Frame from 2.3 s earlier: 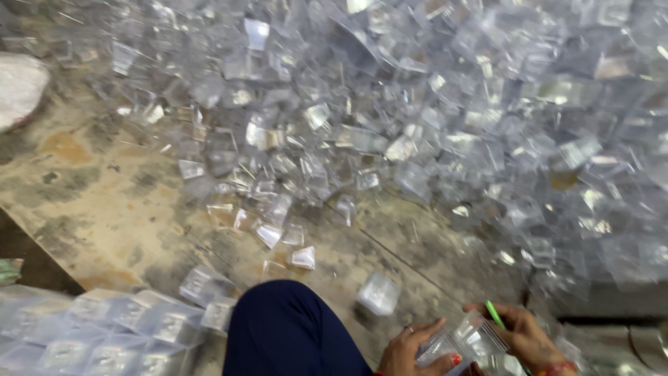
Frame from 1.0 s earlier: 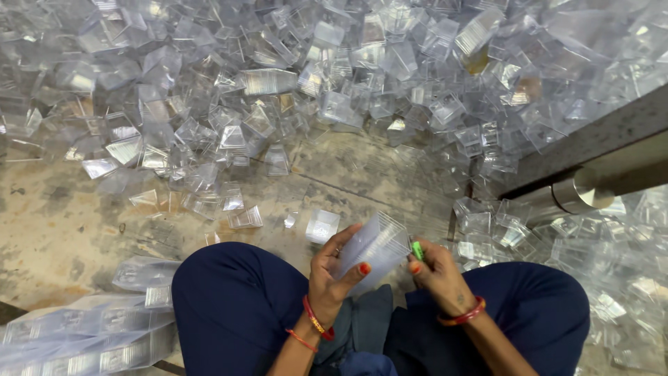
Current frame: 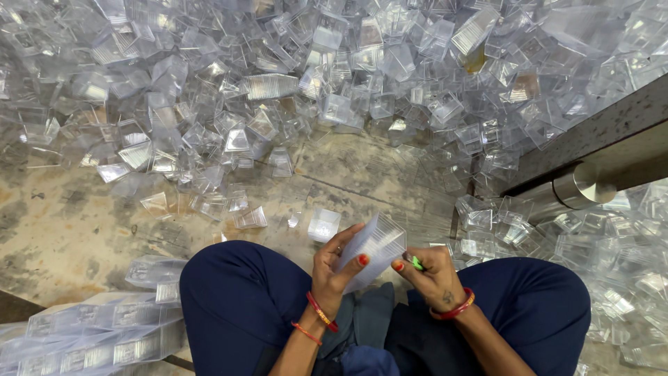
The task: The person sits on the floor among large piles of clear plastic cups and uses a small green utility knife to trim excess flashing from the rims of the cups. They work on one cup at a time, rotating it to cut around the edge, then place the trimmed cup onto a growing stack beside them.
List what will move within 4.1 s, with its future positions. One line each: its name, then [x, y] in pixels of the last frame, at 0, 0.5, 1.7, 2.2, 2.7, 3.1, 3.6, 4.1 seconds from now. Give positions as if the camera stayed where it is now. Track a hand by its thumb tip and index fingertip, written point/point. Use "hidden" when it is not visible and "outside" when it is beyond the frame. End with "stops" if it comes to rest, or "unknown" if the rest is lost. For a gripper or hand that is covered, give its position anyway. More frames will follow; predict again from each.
stack of clear plastic cups: [372, 252] [371, 265] [362, 263] [370, 265] [372, 258] stops
green utility knife: [416, 262] [410, 250] [436, 232] [423, 235] [420, 230] [414, 230] [418, 229] [419, 229]
left hand: [367, 259]/[364, 228] [353, 253]/[374, 254] [350, 243]/[367, 224] [351, 236]/[377, 246] [382, 257]/[372, 216] [383, 253]/[366, 212] [382, 253]/[372, 217] [381, 255]/[375, 219]
right hand: [396, 262]/[411, 275] [396, 272]/[397, 257] [416, 232]/[414, 227] [399, 237]/[394, 236] [396, 231]/[396, 235] [394, 233]/[389, 235] [397, 231]/[395, 236] [397, 231]/[395, 235]

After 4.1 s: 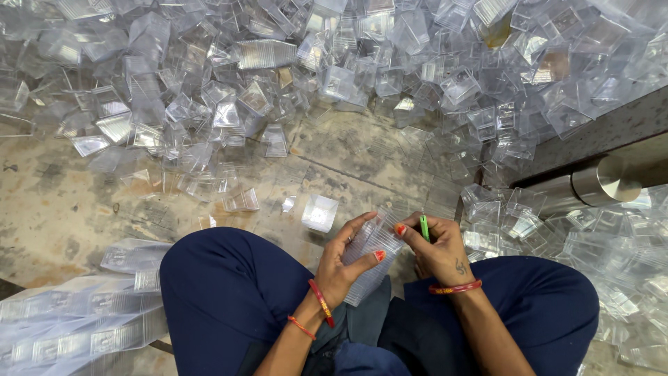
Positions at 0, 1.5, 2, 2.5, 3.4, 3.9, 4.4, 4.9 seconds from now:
right hand: [400, 228]/[397, 232] [407, 220]/[402, 219] [401, 224]/[395, 222] [409, 219]/[401, 216] [404, 226]/[394, 224] [411, 219]/[402, 218] [405, 228]/[395, 226] [407, 225]/[396, 222]

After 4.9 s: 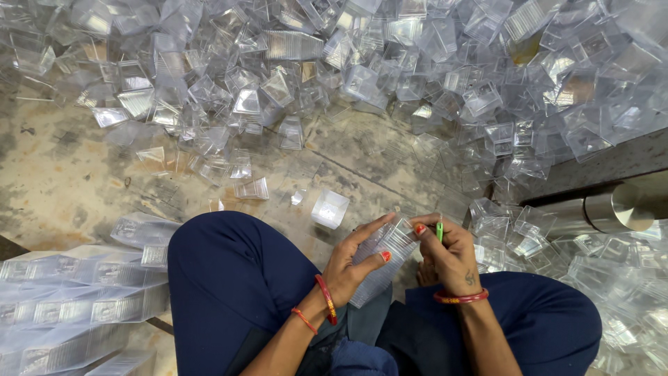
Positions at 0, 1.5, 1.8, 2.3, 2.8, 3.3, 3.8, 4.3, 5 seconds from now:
stack of clear plastic cups: [382, 259] [358, 294] [291, 276] [288, 286] [367, 285] [386, 299] [389, 294] [394, 278] [348, 261]
green utility knife: [439, 233] [441, 226] [337, 221] [360, 251] [373, 366] outside outside [379, 375] [405, 265]
left hand: [386, 261]/[392, 215] [353, 277]/[377, 237] [257, 261]/[290, 238] [259, 264]/[282, 238] [335, 335]/[310, 230] outside/[342, 246] [413, 370]/[345, 237] [420, 358]/[366, 227] [374, 312]/[321, 219]
right hand: [422, 229]/[410, 225] [417, 217]/[416, 205] [331, 222]/[320, 202] [337, 247]/[336, 230] [400, 290]/[368, 276] [408, 300]/[369, 282] [424, 289]/[364, 285] [442, 281]/[388, 278] [408, 277]/[398, 245]

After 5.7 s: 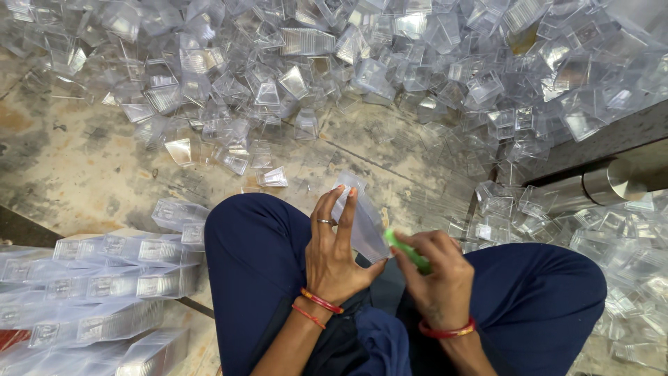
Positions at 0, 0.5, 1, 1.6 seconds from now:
stack of clear plastic cups: [362, 218] [358, 219] [357, 215] [408, 227]
green utility knife: [406, 250] [391, 256] [395, 250] [432, 213]
left hand: [386, 253]/[352, 187] [380, 257]/[347, 185] [381, 253]/[350, 181] [422, 265]/[392, 179]
right hand: [395, 250]/[399, 232] [380, 260]/[381, 244] [386, 251]/[389, 238] [420, 217]/[417, 196]

